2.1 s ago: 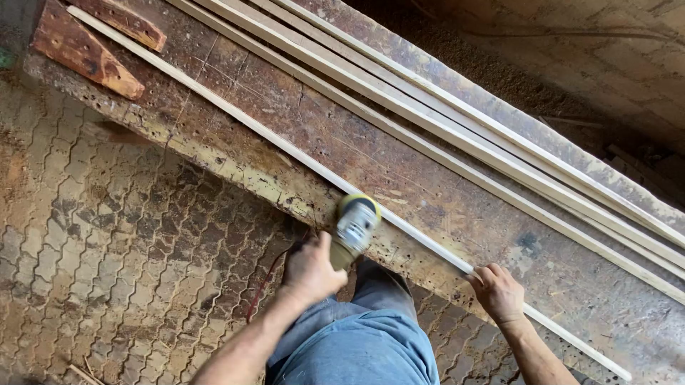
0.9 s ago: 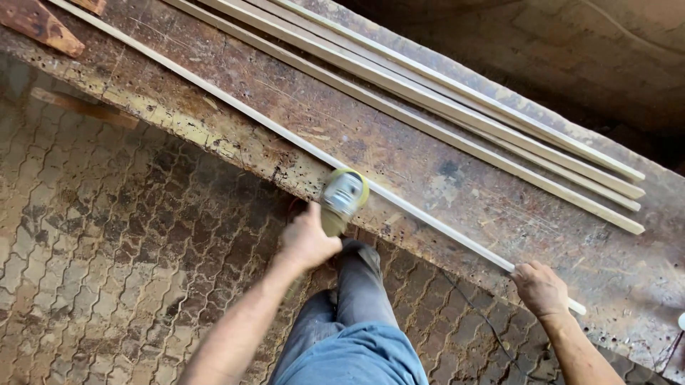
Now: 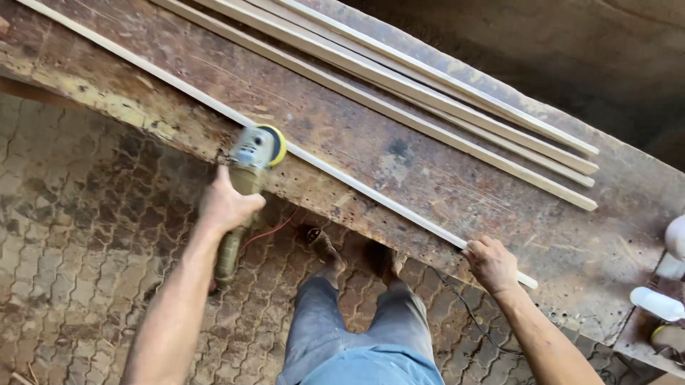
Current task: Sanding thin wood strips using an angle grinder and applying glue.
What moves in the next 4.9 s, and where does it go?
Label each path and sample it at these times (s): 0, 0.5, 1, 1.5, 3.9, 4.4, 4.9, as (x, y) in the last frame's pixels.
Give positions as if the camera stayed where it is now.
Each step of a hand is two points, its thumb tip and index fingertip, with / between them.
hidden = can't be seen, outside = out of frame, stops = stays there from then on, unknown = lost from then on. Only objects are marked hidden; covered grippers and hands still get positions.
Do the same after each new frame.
angle grinder with yellow sanding pad: (246, 184) (424, 272) (347, 232) (475, 283) (17, 141) outside (60, 81)
thin wood strip: (238, 117) (260, 124) (259, 129) (288, 144) hidden hidden (292, 162)
left hand: (263, 203)/(242, 173) (416, 295)/(405, 270) (364, 253)/(336, 233) (464, 312)/(453, 282) (30, 145)/(26, 144) outside (55, 95)/(57, 79)
right hand: (466, 250)/(471, 251) (462, 247)/(466, 245) (505, 269)/(508, 265) (516, 264)/(511, 261) unknown

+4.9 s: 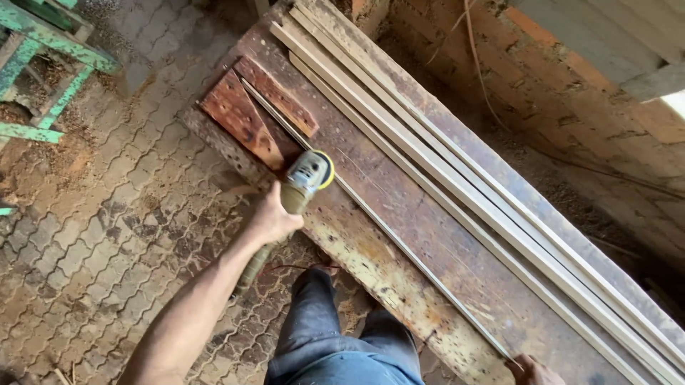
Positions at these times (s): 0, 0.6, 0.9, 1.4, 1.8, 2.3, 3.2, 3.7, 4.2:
angle grinder with yellow sanding pad: (294, 198) (462, 337) (433, 309) (413, 308) (509, 377) outside outside outside outside
thin wood strip: (420, 265) (424, 255) (396, 225) (402, 229) (423, 236) (443, 268) (485, 316) (505, 328) (486, 314)
left hand: (296, 222)/(283, 186) (444, 353)/(440, 328) (423, 340)/(416, 313) (421, 331)/(407, 299) outside/(488, 369) outside outside outside outside
right hand: (506, 360)/(509, 365) (493, 329)/(502, 333) (542, 373)/(546, 362) outside outside outside outside outside outside

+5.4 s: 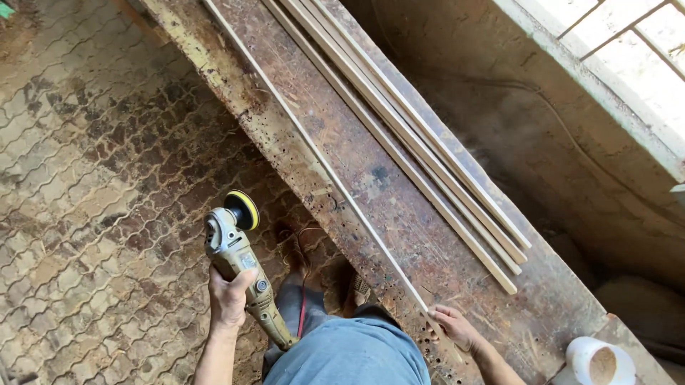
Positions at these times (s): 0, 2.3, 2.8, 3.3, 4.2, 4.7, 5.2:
angle grinder with yellow sanding pad: (242, 269) (134, 89) (44, 60) (36, 126) (80, 107) (109, 95) (135, 56)
thin wood strip: (300, 128) hidden hidden (225, 106) (136, 36) stops
thin wood strip: (364, 114) (364, 114) (364, 114) (364, 114) (364, 114) (367, 175) (358, 238)
left hand: (253, 274)/(242, 247) (141, 96)/(143, 90) (49, 58)/(62, 62) (47, 124)/(46, 128) unknown

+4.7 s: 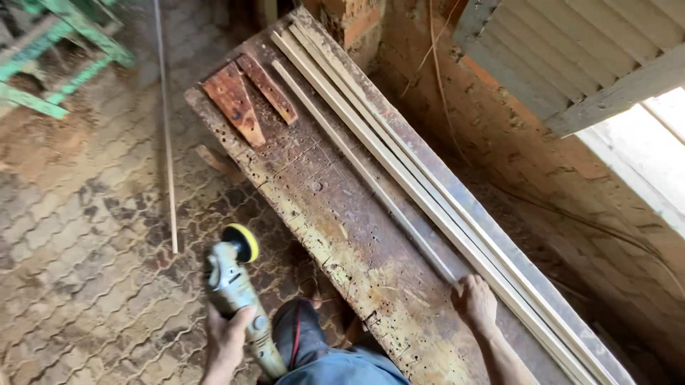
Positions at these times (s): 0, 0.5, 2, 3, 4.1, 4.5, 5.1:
angle grinder with yellow sanding pad: (238, 297) (278, 274) (376, 295) (273, 205) (360, 283) (421, 362) (402, 344)
thin wood strip: (433, 260) (420, 311) (417, 303) (403, 278) (404, 277) (413, 276) (427, 297)
left hand: (249, 311)/(235, 289) (298, 285)/(280, 265) (362, 314)/(359, 283) (280, 223)/(271, 204) (352, 304)/(344, 275) (406, 382)/(403, 351) (408, 373)/(393, 341)
right hand: (456, 286)/(462, 285) (454, 370)/(465, 349) (457, 363)/(463, 361) (423, 322)/(431, 317) (461, 377)/(468, 373) (463, 384)/(472, 374) outside

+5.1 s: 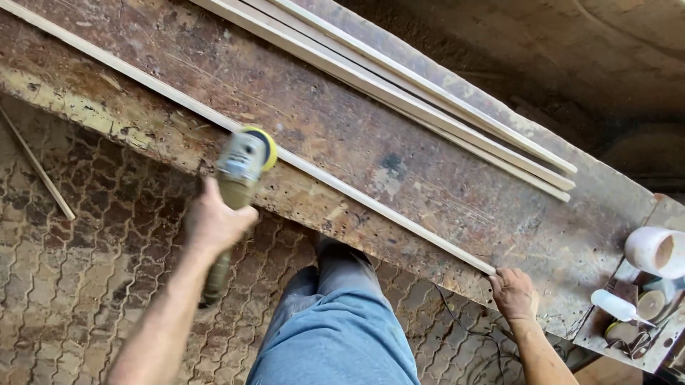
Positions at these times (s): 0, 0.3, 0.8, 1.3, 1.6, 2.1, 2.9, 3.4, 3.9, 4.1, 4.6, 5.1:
angle grinder with yellow sanding pad: (236, 190) (376, 258) (351, 245) (386, 265) (454, 293) (439, 315) (420, 308) (483, 307) (454, 292) (403, 265) (246, 195) (292, 199)
thin wood strip: (214, 117) (227, 135) (271, 152) (300, 158) (307, 157) (319, 157) (333, 188) (342, 192) (306, 169) (291, 160) (226, 150) (238, 134)
left hand: (251, 216)/(230, 193) (368, 285)/(356, 252) (364, 273)/(341, 242) (393, 291)/(373, 269) (448, 323)/(435, 295) (438, 343)/(426, 320) (431, 334)/(404, 307) (482, 332)/(461, 299) (446, 317)/(433, 291) (401, 296)/(385, 268) (259, 213)/(236, 196) (285, 224)/(270, 191)
right hand: (489, 276)/(498, 271) (479, 269)/(487, 264) (493, 274)/(506, 267) (485, 265)/(485, 260) (487, 259)/(483, 253) (483, 267)/(487, 271) (494, 277)/(500, 272) (494, 282)/(500, 276) (482, 275)/(488, 272) (483, 271)/(488, 267) (489, 265)/(499, 267) (361, 201)/(370, 197)

